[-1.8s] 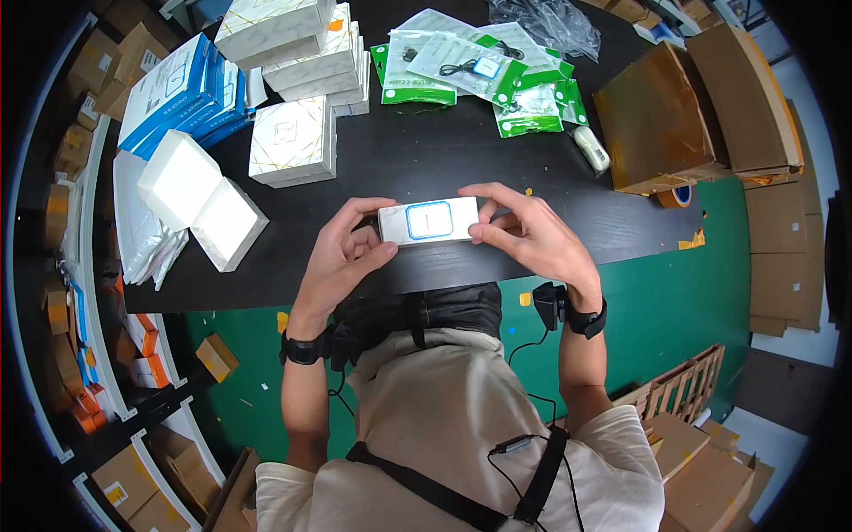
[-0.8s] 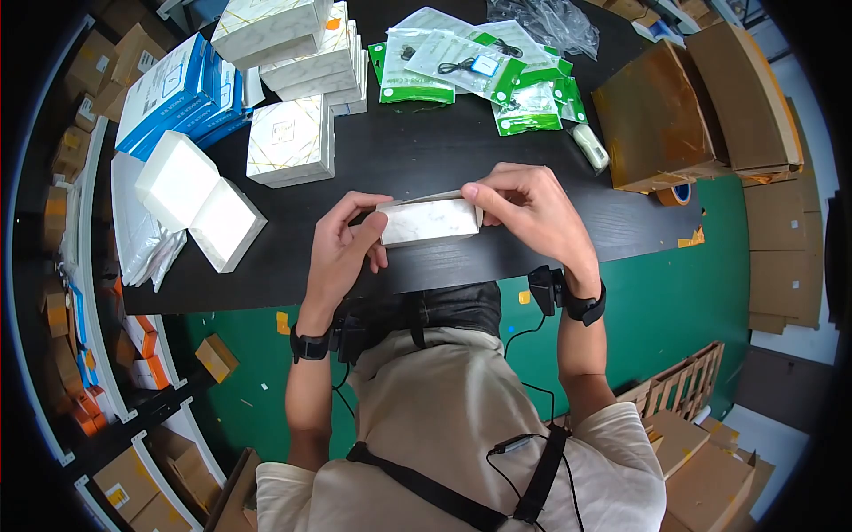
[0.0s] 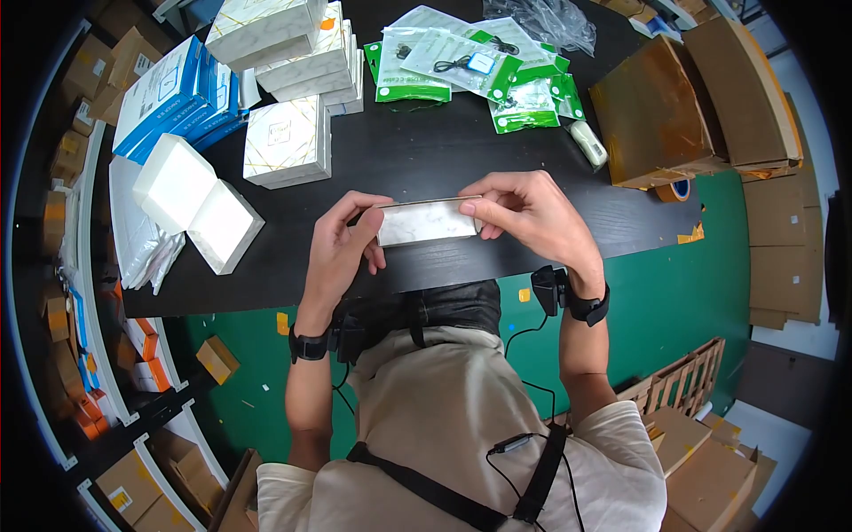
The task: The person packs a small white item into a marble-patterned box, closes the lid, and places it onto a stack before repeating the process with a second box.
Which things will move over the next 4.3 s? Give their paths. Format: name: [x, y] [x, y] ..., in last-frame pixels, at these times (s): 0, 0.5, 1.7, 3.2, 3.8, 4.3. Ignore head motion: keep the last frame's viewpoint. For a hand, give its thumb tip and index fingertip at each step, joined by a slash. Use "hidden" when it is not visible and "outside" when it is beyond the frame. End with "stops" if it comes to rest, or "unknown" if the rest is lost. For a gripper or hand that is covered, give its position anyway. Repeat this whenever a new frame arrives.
marble-patterned box with blue-bordered number labels: [429, 222] [427, 220] [408, 264] [271, 129] stops
marble-patterned box with gold lines: [198, 206] [198, 206] [198, 206] [190, 219] [382, 229] [437, 232]
left hand: [374, 205]/[391, 206] [383, 216]/[390, 204] [374, 295]/[363, 262] [204, 273]/[184, 260] [371, 259]/[368, 244] [403, 259]/[405, 230]
right hand: [463, 207]/[466, 204] [465, 224]/[464, 199] [457, 309]/[436, 258] [453, 215]/[442, 210] [485, 207]/[473, 204] [489, 221]/[486, 190]

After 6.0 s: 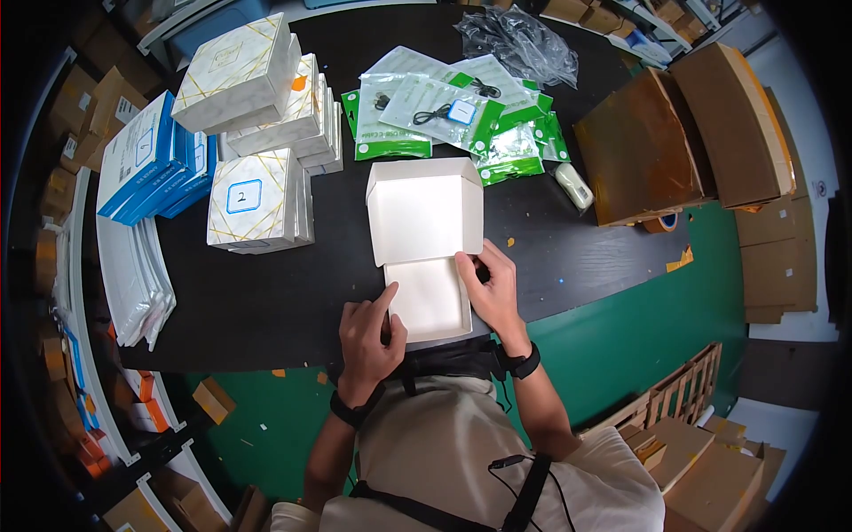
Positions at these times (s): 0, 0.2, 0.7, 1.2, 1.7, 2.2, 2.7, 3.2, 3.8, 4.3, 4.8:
marble-patterned box with gold lines: [426, 258] [427, 258] [423, 255] [424, 254] [422, 253] [424, 257] [425, 258] [423, 257] [433, 306] [430, 313] [436, 340]
small white wrapped item: [574, 186] [574, 186] [574, 186] [574, 186] [574, 186] [553, 245] [416, 291] [424, 299] hidden hidden hidden
left hand: [391, 316]/[395, 285] [390, 316]/[396, 286] [393, 314]/[399, 285] [392, 317]/[396, 282] [392, 315]/[396, 283] [394, 314]/[388, 281] [415, 324]/[384, 279] [376, 252]/[350, 208] [394, 328]/[399, 285] [394, 345]/[402, 314] [398, 358]/[397, 337]
right hand: [459, 255]/[462, 256] [458, 256]/[463, 257] [456, 249]/[459, 253] [457, 250]/[474, 221] [538, 221]/[541, 197] [551, 263]/[562, 237] [430, 314]/[434, 287] [473, 230]/[477, 205] [481, 321]/[464, 281] [469, 347]/[452, 315] [482, 364]/[469, 339]

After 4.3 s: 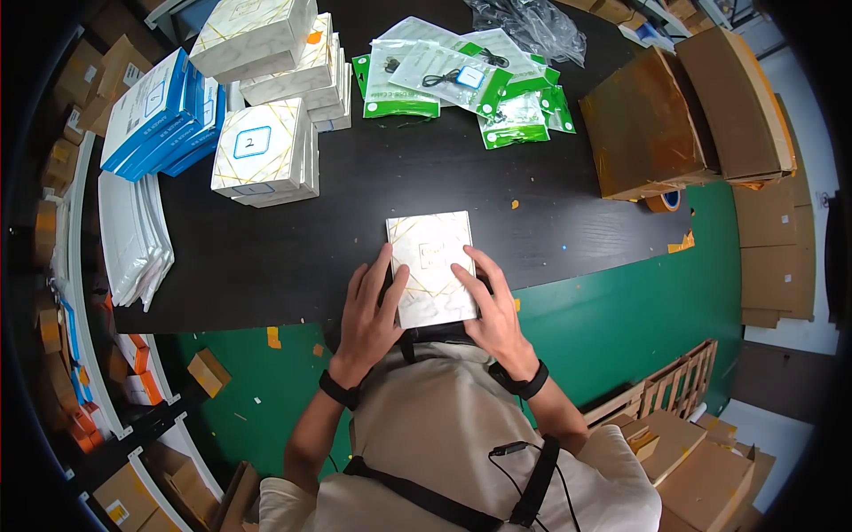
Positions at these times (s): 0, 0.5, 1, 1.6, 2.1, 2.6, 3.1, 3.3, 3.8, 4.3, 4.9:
marble-patterned box with gold lines: [433, 269] [438, 292] [434, 253] [431, 246] [432, 240] [431, 234] [431, 247] stops
left hand: [394, 303]/[404, 266] [399, 312]/[399, 287] [413, 272]/[398, 231] [393, 259]/[391, 224] [390, 233]/[387, 220] [387, 228]/[387, 217] [392, 248]/[384, 223] [390, 246]/[381, 216] stops
right hand: [470, 307]/[455, 270] [484, 321]/[472, 290] [465, 271]/[473, 234] [478, 261]/[473, 224] [479, 223]/[469, 205] [474, 226]/[466, 203] [468, 248]/[467, 216] [467, 246]/[467, 215] [475, 249]/[472, 213] [465, 249]/[466, 214] [465, 244]/[467, 213]

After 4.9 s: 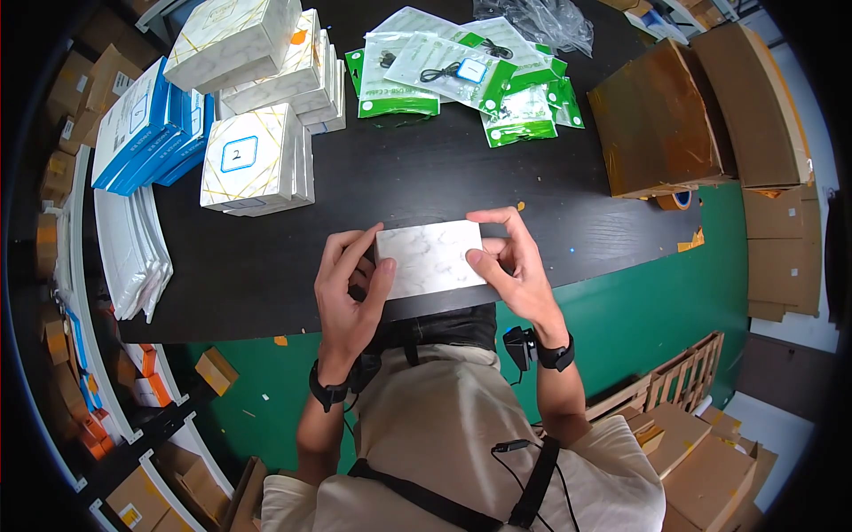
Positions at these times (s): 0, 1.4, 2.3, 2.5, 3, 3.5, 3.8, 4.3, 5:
left hand: [386, 262]/[383, 227] [386, 258]/[379, 229] [415, 288]/[379, 227] [418, 293]/[379, 227] [416, 294]/[378, 228] [416, 296]/[378, 231] [416, 297]/[378, 232] [413, 292]/[376, 229] [411, 291]/[376, 227]

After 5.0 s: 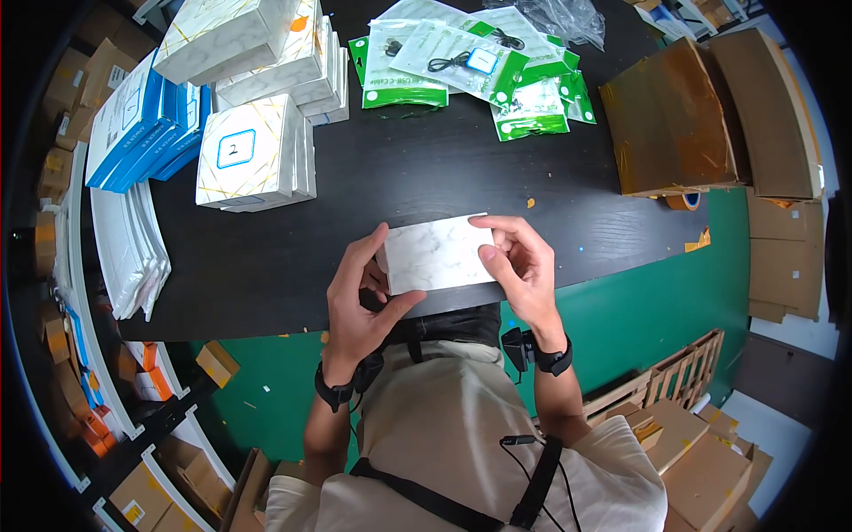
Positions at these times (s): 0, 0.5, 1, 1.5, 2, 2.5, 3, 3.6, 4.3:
marble-patterned box with gold lines: [439, 253] [439, 253] [440, 253] [442, 273] [441, 269] [442, 267] [442, 271] stops
left hand: [417, 292]/[381, 226] [419, 292]/[381, 226] [416, 285]/[383, 234] [403, 302]/[388, 259] [386, 282]/[388, 249] [395, 255]/[396, 254] [390, 261]/[394, 252] [397, 267]/[396, 254] [407, 308]/[400, 266]
right hand: [480, 251]/[473, 222] [480, 252]/[473, 224] [470, 280]/[475, 228] [483, 294]/[482, 258] [494, 268]/[488, 243] [492, 231]/[488, 234] [491, 245]/[485, 238] [490, 264]/[490, 239] [490, 296]/[482, 257]

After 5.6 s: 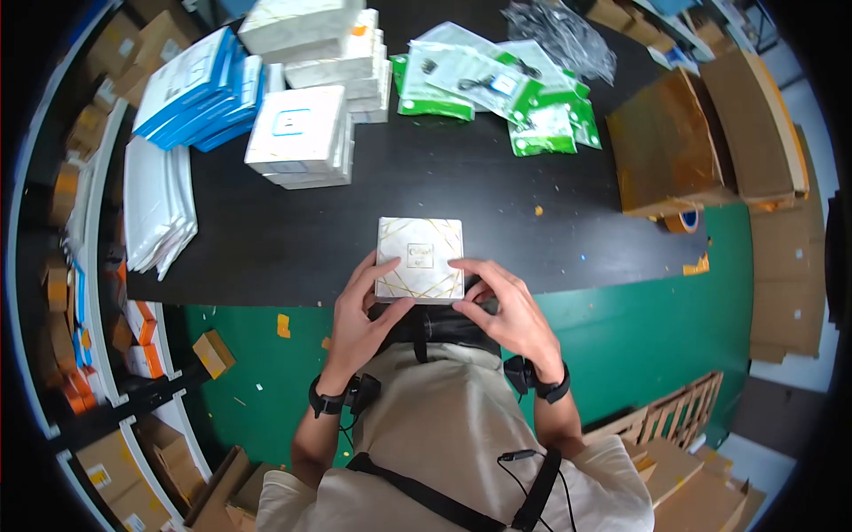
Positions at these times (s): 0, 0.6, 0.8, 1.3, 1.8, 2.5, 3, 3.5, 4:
marble-patterned box with gold lines: [419, 259] [268, 116] [282, 125] [286, 113] stops
left hand: [406, 300]/[398, 262] [248, 161]/[219, 124] [259, 151]/[232, 118] [260, 148]/[231, 119] [329, 241]/[321, 226] [334, 242]/[326, 228] [335, 242]/[327, 228] [333, 239]/[323, 219] [326, 197]/[319, 186]
right hand: [457, 308]/[451, 271] [318, 168]/[301, 125] [323, 172]/[308, 130] [328, 171]/[320, 110] [411, 172]/[401, 157] [425, 164]/[413, 158] [433, 161]/[422, 155] [422, 165]/[412, 162] [416, 159]/[406, 158]

